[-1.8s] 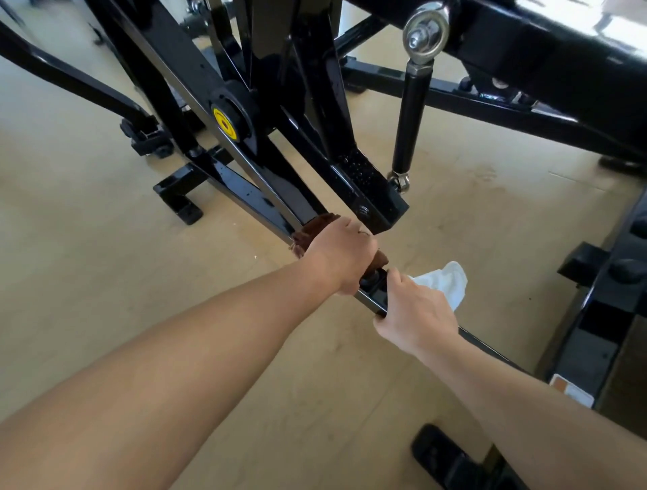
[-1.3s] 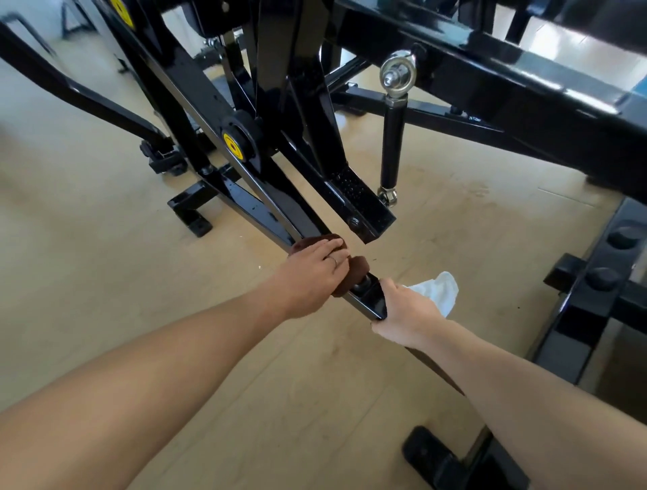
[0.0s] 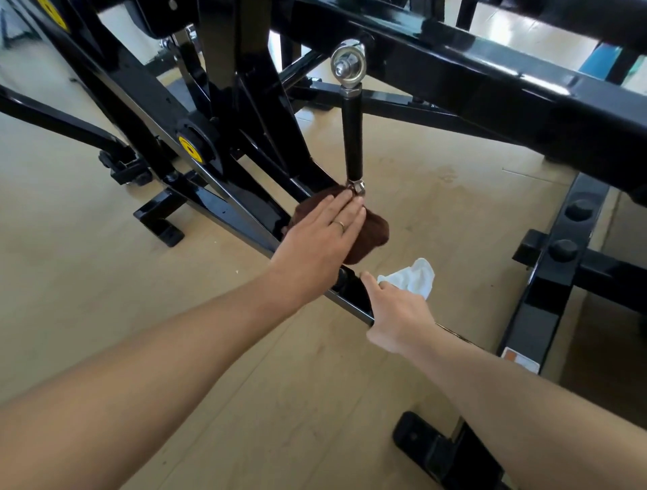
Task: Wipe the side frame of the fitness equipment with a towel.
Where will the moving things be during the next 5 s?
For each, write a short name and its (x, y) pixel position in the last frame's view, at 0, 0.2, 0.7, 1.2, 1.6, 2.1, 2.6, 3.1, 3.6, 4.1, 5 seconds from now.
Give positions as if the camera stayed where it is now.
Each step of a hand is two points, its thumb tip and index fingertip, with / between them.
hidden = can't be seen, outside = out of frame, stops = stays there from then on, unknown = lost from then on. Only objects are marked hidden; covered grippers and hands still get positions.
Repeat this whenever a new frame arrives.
brown towel: (349, 222) (344, 218) (324, 220) (251, 141) (308, 205) (285, 168) (270, 88) (275, 108) (332, 177) (295, 101) (327, 211)
left hand: (334, 247)/(360, 201) (312, 228)/(344, 186) (303, 237)/(329, 191) (258, 183)/(240, 140) (320, 229)/(305, 201) (303, 201)/(267, 153) (277, 111)/(302, 64) (262, 123)/(284, 79) (307, 182)/(324, 144) (269, 88)/(285, 56) (317, 231)/(343, 192)
right hand: (381, 323)/(366, 273) (377, 322)/(367, 273) (375, 325)/(365, 279) (363, 329)/(375, 301) (368, 330)/(373, 301) (373, 327)/(373, 299) (378, 325)/(374, 296) (376, 327)/(373, 295) (374, 325)/(373, 297) (374, 325)/(373, 295) (332, 297)/(337, 249)

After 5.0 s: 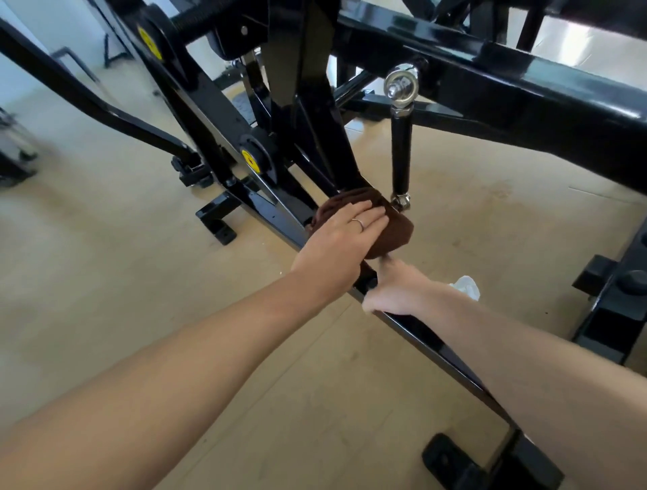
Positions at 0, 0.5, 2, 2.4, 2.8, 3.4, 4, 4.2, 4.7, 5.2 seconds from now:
brown towel: (369, 222) (306, 204) (248, 128) (255, 136) (209, 112) (192, 97) (200, 103) (205, 108) (210, 112) (225, 121)
left hand: (358, 241)/(386, 205) (280, 213)/(304, 186) (232, 158)/(248, 121) (221, 147)/(253, 115) (182, 112)/(206, 87) (193, 95)/(217, 71) (208, 116)/(224, 83) (221, 126)/(241, 95) (215, 133)/(234, 100) (229, 158)/(232, 100)
right hand: (368, 307)/(377, 260) (375, 318)/(374, 259) (283, 237)/(306, 181) (251, 188)/(261, 171) (233, 158)/(253, 127) (245, 188)/(240, 118) (237, 182)/(239, 118) (234, 180)/(238, 124) (241, 187)/(243, 131) (233, 190)/(242, 123)

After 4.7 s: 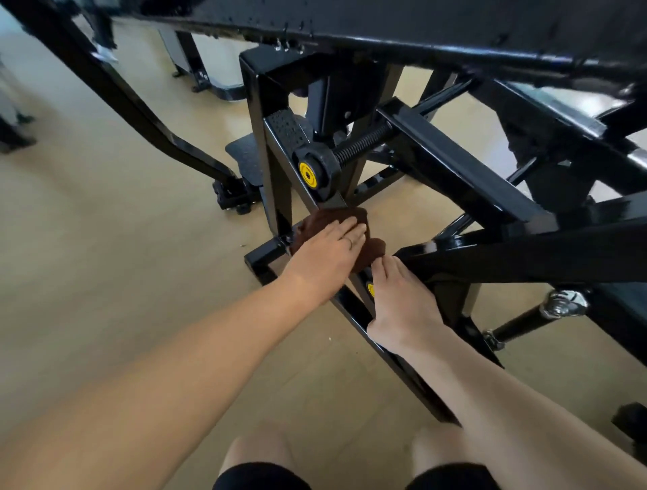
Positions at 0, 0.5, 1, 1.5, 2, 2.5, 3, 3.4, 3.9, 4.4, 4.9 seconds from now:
brown towel: (339, 232) (348, 240) (341, 233) (343, 231) (342, 193) (330, 173) (323, 168) (329, 195) (290, 171) (282, 168) (296, 167)
left hand: (342, 255)/(363, 225) (344, 274)/(361, 224) (342, 244)/(369, 228) (325, 209)/(357, 200) (335, 201)/(350, 179) (325, 139)/(329, 131) (333, 197)/(350, 180) (324, 189)/(346, 161) (283, 159)/(304, 121) (282, 137)/(307, 114) (298, 124)/(316, 118)
right hand: (368, 323)/(373, 264) (356, 319)/(372, 254) (352, 316)/(376, 248) (356, 313)/(377, 249) (356, 309)/(377, 246) (343, 291)/(371, 236) (328, 279)/(368, 223) stops

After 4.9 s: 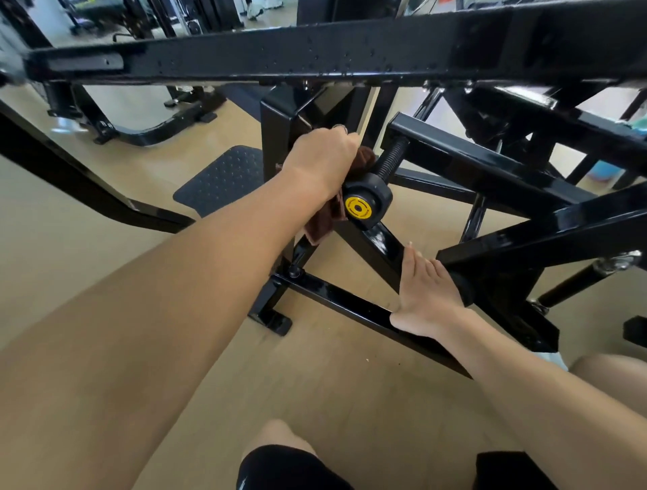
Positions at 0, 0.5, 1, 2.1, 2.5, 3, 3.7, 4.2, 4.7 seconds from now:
brown towel: (331, 202) (337, 195) (338, 197) hidden hidden outside outside (581, 73) outside
left hand: (327, 157)/(341, 148) (323, 164)/(335, 155) (319, 181)/(331, 164) unknown

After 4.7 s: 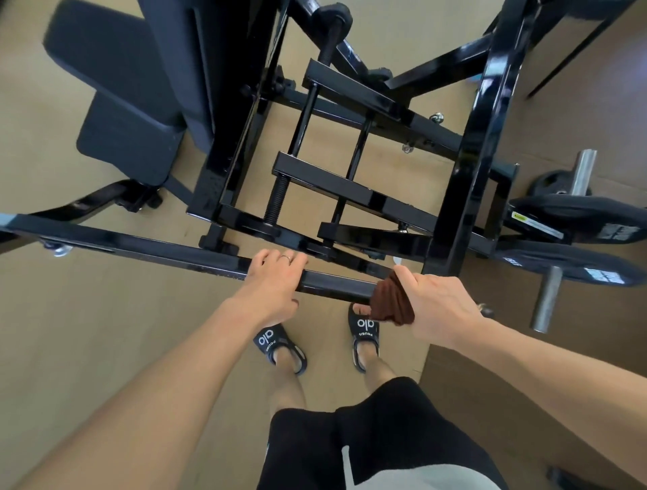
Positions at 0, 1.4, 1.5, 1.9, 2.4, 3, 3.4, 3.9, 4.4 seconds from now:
brown towel: (390, 300) (193, 261) (234, 268) (330, 287) (100, 242) (224, 264) (128, 248) (188, 259) (75, 239)
left hand: (295, 298)/(307, 257) (172, 279)/(186, 243) (170, 281)/(185, 242) (170, 277)/(187, 236) (88, 269)/(97, 210) (77, 263)/(95, 212) (71, 267)/(97, 214) (20, 262)/(12, 202) (17, 257)/(9, 201)
right hand: (391, 314)/(395, 268) (215, 274)/(217, 243) (250, 277)/(253, 248) (333, 311)/(332, 267) (110, 254)/(115, 225) (225, 275)/(234, 246) (132, 259)/(141, 230) (195, 271)/(200, 244) (77, 246)/(90, 222)

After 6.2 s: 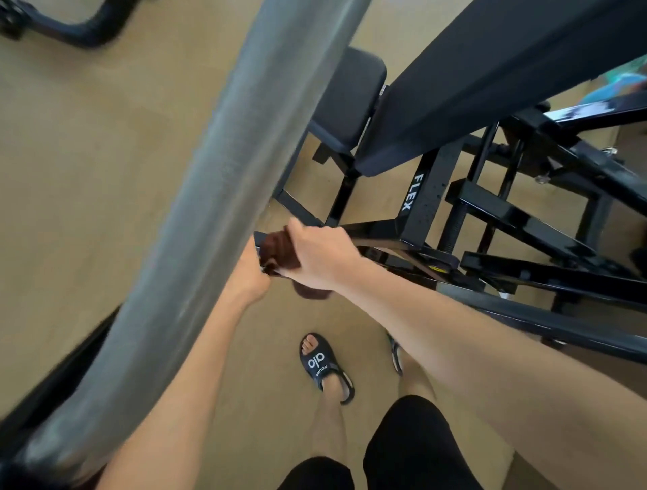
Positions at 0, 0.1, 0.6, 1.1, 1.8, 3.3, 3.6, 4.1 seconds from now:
brown towel: (281, 255) (276, 252) (456, 299) (466, 305) (485, 274) (441, 173) (449, 215) (424, 239)
left hand: (255, 265)/(246, 224) (250, 266)/(238, 216) (353, 237)/(335, 217) (383, 227)/(375, 262) (399, 214)/(385, 227) (393, 238)/(393, 222) stops
right hand: (274, 266)/(299, 240) (269, 267)/(293, 238) (447, 309)/(458, 275) (465, 319)/(470, 283) (466, 256)/(470, 238) (436, 187)/(446, 156) (453, 213)/(452, 181) (436, 259)/(419, 227)

